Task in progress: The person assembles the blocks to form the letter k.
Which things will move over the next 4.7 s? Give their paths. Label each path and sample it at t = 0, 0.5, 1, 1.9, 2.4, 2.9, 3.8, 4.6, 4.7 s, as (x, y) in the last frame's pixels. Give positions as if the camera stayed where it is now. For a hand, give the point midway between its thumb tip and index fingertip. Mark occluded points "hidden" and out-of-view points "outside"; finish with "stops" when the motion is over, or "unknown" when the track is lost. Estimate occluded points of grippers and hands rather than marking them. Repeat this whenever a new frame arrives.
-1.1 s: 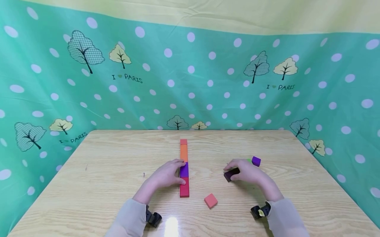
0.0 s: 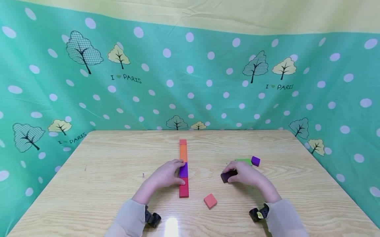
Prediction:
dark brown rectangular block: (229, 176) (225, 176) (223, 176) (222, 177) (221, 177) (217, 177) (210, 177) (202, 177) (202, 177)
right hand: (224, 178) (220, 178) (218, 178) (218, 177) (217, 177) (212, 177) (206, 177) (197, 177) (196, 177)

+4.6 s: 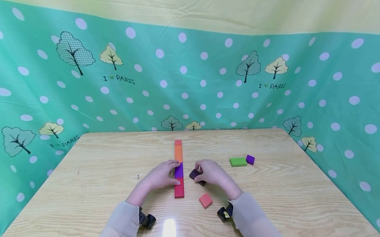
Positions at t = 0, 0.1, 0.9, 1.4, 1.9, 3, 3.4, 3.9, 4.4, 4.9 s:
right hand: (193, 177) (192, 177) (188, 177) (187, 178) (186, 179) (199, 166) (220, 161) (232, 162) stops

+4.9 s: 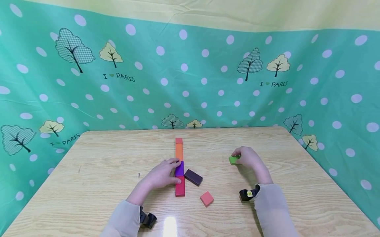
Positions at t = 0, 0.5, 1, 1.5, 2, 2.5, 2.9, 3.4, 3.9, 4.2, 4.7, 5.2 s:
green rectangular block: (235, 160) (233, 160) (226, 160) (221, 161) (217, 163) (213, 163) (210, 164) (205, 164) (202, 164) (200, 164) (196, 164) (193, 164)
right hand: (233, 161) (230, 161) (224, 161) (218, 162) (214, 163) (210, 164) (206, 165) (201, 165) (198, 165) (196, 165) (192, 166) (189, 166)

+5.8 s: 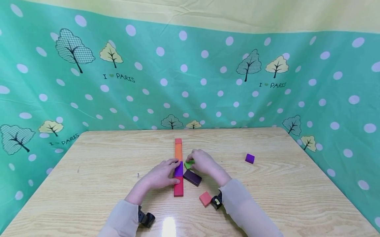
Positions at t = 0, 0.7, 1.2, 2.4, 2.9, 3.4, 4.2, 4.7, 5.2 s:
right hand: (186, 166) (185, 165) (187, 161) (220, 154) (232, 153) (241, 155) (249, 159) (248, 159) (244, 159)

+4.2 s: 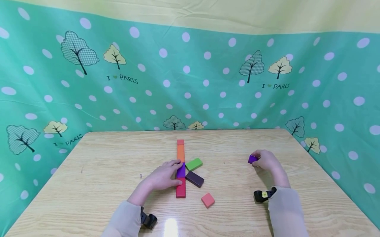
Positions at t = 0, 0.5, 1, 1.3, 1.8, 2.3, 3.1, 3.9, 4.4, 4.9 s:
small purple square block: (252, 159) (251, 159) (248, 159) (246, 159) (241, 160) (236, 160) (228, 160) (220, 159) (215, 159) (211, 158)
right hand: (252, 161) (251, 161) (247, 161) (244, 161) (240, 161) (234, 161) (227, 161) (218, 160) (213, 160) (208, 159)

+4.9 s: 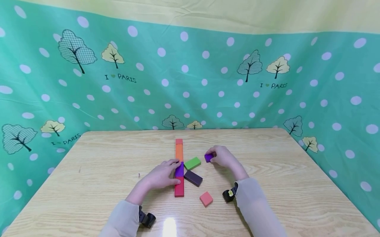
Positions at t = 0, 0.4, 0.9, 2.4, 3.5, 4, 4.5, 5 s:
right hand: (206, 158) (204, 158) (201, 159) (201, 158) (204, 185) (203, 195) stops

